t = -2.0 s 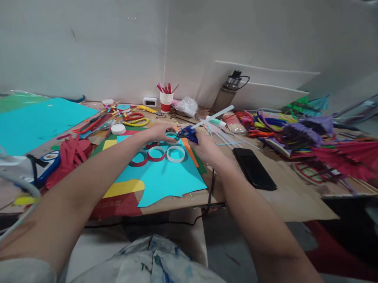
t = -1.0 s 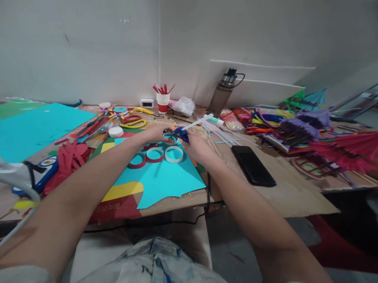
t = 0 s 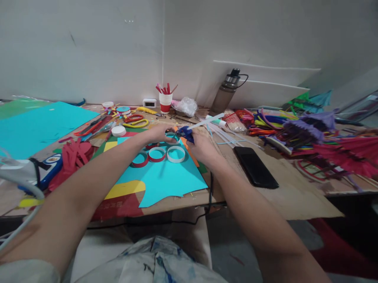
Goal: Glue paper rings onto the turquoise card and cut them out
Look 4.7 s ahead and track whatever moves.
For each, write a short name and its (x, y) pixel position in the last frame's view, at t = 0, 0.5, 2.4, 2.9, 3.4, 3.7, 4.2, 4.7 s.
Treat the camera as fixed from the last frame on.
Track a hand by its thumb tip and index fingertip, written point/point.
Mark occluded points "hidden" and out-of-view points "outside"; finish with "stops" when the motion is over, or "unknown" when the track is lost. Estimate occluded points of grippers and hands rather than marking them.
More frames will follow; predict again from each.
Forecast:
blue hot glue gun: (185, 133) (184, 133) (189, 134) (187, 136) (186, 137) (185, 138) (189, 132) (192, 130)

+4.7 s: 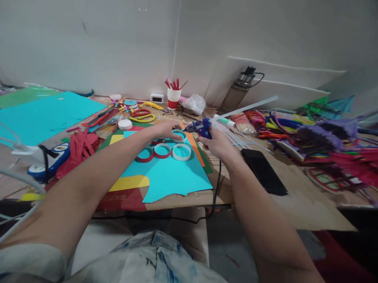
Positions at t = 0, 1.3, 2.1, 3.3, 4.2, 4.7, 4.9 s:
blue hot glue gun: (200, 127) (199, 128) (195, 130) (198, 129) (208, 125) stops
right hand: (199, 138)/(197, 132) (198, 138)/(197, 132) (197, 139)/(196, 133) (196, 138)/(195, 131) (201, 132)/(202, 130) (200, 127)/(200, 125) (198, 127)/(198, 124)

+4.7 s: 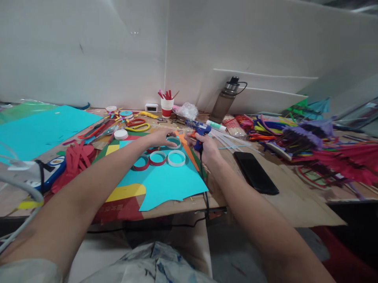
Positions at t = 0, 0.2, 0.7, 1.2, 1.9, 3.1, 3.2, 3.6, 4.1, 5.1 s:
left hand: (176, 146)/(176, 137) (176, 146)/(176, 137) (176, 146)/(175, 138) (177, 146)/(176, 138) (177, 145)/(177, 138) (174, 145)/(175, 133) (172, 143)/(172, 132) (168, 138)/(166, 132) (153, 132)/(152, 130) (125, 147)/(120, 146)

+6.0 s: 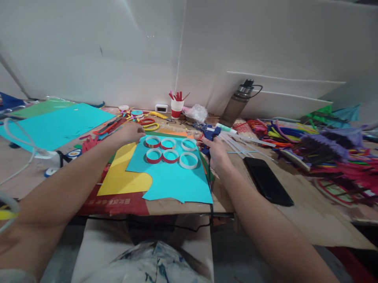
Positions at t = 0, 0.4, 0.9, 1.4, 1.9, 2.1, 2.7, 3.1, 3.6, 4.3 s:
blue hot glue gun: (209, 134) (209, 133) (212, 132) (220, 127) (217, 126) (222, 125) (227, 127) (221, 126) (214, 127) (217, 129)
turquoise card with paper rings: (171, 167) (171, 167) (176, 169) (163, 162) (159, 159) (162, 159) (162, 159) (162, 159) (157, 159) (150, 159)
left hand: (143, 135)/(143, 136) (146, 144)/(139, 145) (149, 144)/(143, 145) (149, 131)/(150, 130) (157, 124)/(157, 123) (174, 129)/(174, 126) (190, 153)/(191, 144) (186, 139)/(185, 134) (146, 132)/(145, 132) (157, 126)/(157, 125)
right hand: (200, 137)/(201, 135) (200, 136)/(201, 135) (202, 135)/(202, 133) (210, 131)/(211, 129) (209, 131)/(210, 130) (212, 131)/(213, 128) (217, 132)/(218, 129) (212, 131)/(212, 129) (206, 133)/(207, 130) (209, 135)/(208, 132)

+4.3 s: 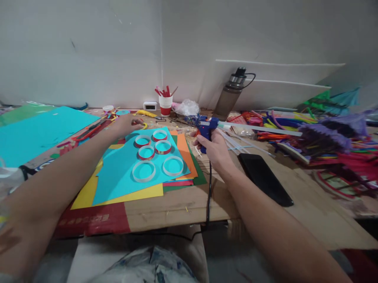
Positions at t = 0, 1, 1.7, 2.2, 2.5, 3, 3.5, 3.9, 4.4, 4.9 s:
blue hot glue gun: (206, 128) (202, 132) (202, 131) (214, 126) (220, 122) (227, 115) (221, 124) (205, 138) (195, 145) (190, 145)
left hand: (143, 127)/(144, 126) (147, 131)/(149, 130) (144, 126)/(145, 124) (172, 155)/(176, 142) (171, 162)/(182, 147) (174, 159)/(181, 147) (174, 160)/(182, 144) (173, 159)/(181, 144) (174, 161)/(182, 144) (174, 160)/(183, 142)
right hand: (197, 135)/(196, 132) (193, 138)/(194, 135) (194, 137)/(194, 135) (203, 130)/(200, 131) (209, 127)/(206, 127) (216, 124)/(213, 124) (217, 138)/(215, 136) (204, 148)/(204, 149) (194, 153)/(192, 152) (192, 153)/(189, 152)

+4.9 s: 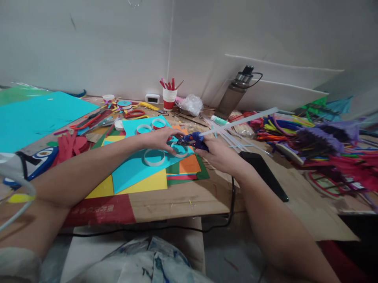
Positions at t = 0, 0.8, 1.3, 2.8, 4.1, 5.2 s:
left hand: (178, 154)/(187, 138) (183, 155)/(185, 140) (184, 156)/(183, 143) (151, 124)/(148, 126) (176, 143)/(171, 142) (130, 128)/(126, 123)

